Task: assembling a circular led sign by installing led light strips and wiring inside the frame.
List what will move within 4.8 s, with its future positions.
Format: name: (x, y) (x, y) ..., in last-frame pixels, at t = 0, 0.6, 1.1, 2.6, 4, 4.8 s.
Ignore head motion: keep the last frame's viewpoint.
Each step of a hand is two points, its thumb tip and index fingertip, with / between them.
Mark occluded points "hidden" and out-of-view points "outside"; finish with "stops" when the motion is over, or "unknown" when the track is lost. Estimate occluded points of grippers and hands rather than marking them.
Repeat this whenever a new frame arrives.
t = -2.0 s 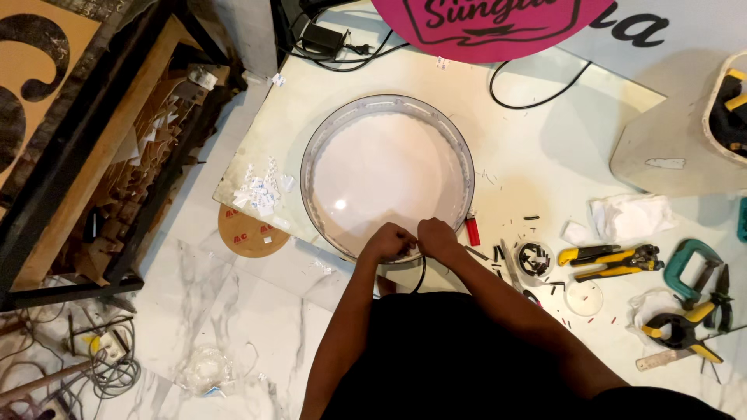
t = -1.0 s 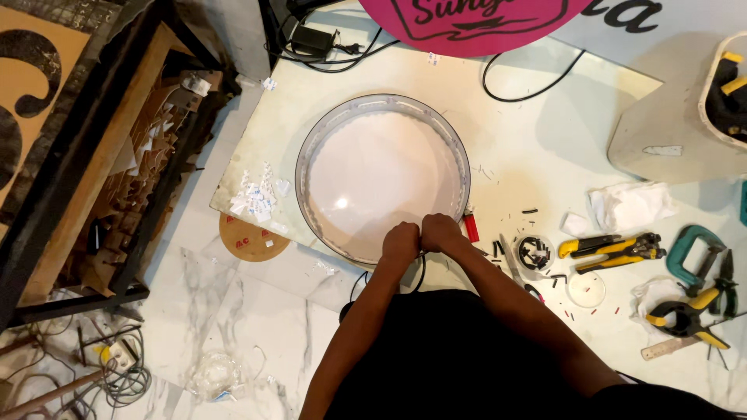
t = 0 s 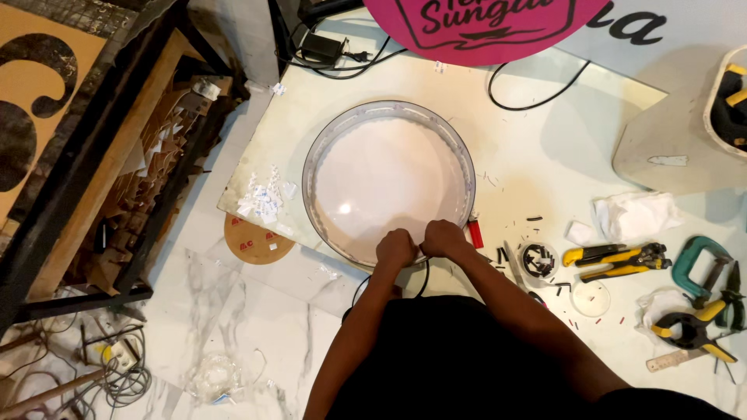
right hand: (425, 247)/(433, 249) (422, 250)/(433, 250) (424, 249)/(434, 252) (420, 244)/(422, 246) (420, 245)/(426, 245) (469, 233)/(486, 231)

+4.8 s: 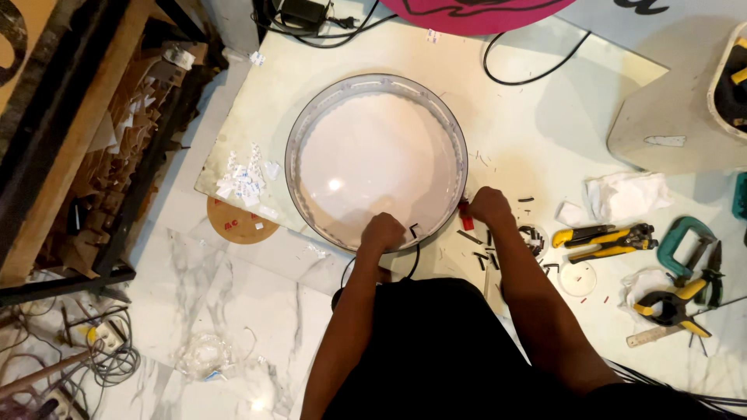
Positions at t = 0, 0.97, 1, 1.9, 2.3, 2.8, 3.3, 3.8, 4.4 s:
red lighter: (466, 215) (409, 212) (409, 213) (413, 215) (414, 217) (415, 216) (418, 217) (416, 220) (411, 221)
left hand: (401, 237)/(397, 236) (369, 222)/(370, 217) stops
right hand: (459, 214)/(477, 211) (412, 212)/(404, 207) (410, 214)/(404, 210) (418, 228)/(409, 223) (417, 227)/(409, 222) (422, 226)/(411, 223) (427, 222)/(415, 224) (425, 228)/(412, 225) (418, 229)/(407, 225)

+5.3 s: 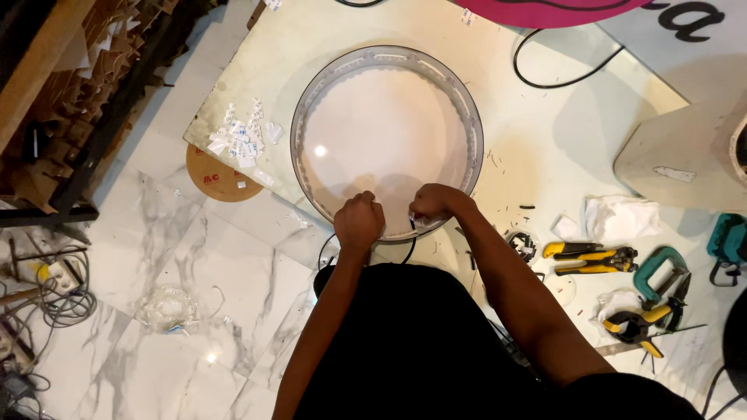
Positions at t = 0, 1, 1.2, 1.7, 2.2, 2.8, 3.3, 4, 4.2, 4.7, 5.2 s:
red lighter: (416, 215) (416, 211) (414, 211) (415, 213) (417, 214) (421, 213) (425, 208) (519, 185) (506, 180) (483, 185) (485, 187)
left hand: (373, 205)/(373, 203) (372, 206)/(373, 204) (373, 206)/(373, 204) (374, 206)/(374, 205) (374, 207)/(373, 205) (374, 207)/(375, 204) (380, 212)/(378, 212) (413, 222)/(415, 218) (415, 229)/(426, 206) (404, 225)/(404, 225) (417, 232)/(409, 231)
right hand: (430, 224)/(428, 217) (416, 216)/(426, 215) (416, 214)/(426, 215) (413, 209)/(422, 216) (416, 210)/(423, 215) (420, 216)/(430, 217) (415, 206)/(424, 214) (513, 175)/(514, 167) (498, 183)/(501, 181) (477, 188)/(485, 188) (484, 193)/(485, 195)

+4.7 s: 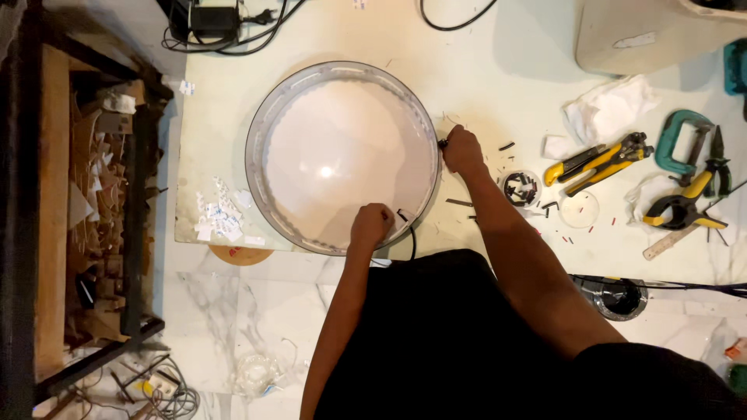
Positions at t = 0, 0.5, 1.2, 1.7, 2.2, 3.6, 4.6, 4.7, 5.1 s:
left hand: (391, 219)/(391, 218) (405, 219)/(398, 222) (402, 238)/(396, 225) (390, 242)/(390, 229) (391, 225)/(389, 227) (401, 238)/(395, 221) (396, 241)/(393, 222) stops
right hand: (444, 150)/(452, 145) (450, 152)/(453, 152) (406, 238)/(411, 237) (398, 236)/(404, 238) (400, 237)/(405, 238) (403, 230)/(399, 241) (399, 236)/(402, 233) stops

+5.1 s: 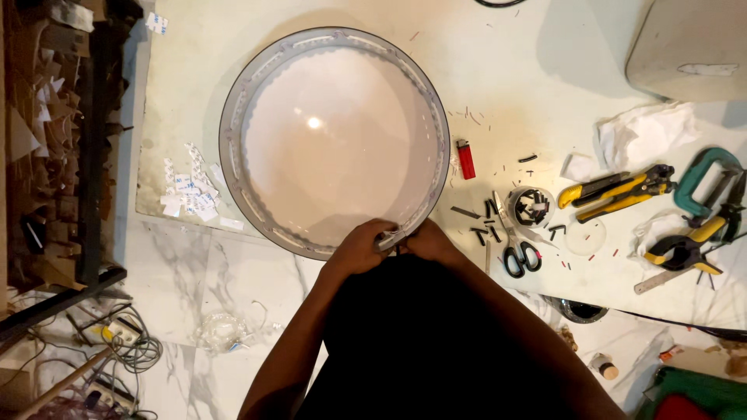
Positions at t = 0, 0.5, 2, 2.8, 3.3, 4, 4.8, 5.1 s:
right hand: (398, 243)/(398, 238) (397, 244)/(397, 247) (399, 217)/(409, 219) (399, 217)/(404, 223) (392, 215)/(391, 213) (524, 241)/(567, 235) (523, 232)/(528, 227) (522, 234)/(531, 232)

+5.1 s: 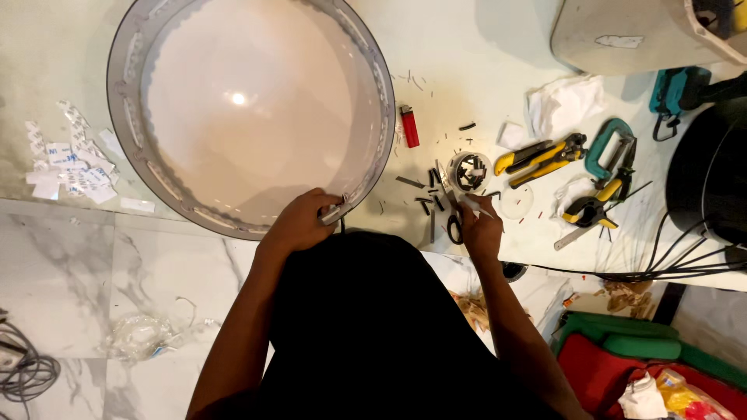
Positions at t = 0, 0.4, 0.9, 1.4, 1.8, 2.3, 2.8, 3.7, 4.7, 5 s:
small white glue bottle: (480, 204) (490, 200) (432, 188) (389, 194) (375, 208) (383, 177) (355, 186) (346, 190) (407, 172) (401, 186)
right hand: (461, 202)/(469, 200) (488, 198)/(494, 195) (439, 187)/(441, 176) (384, 195)/(378, 194) (372, 218)/(366, 201) (384, 178)/(384, 185) (354, 186)/(355, 182) (342, 194)/(345, 189) (407, 175)/(402, 168) (406, 195)/(414, 184)

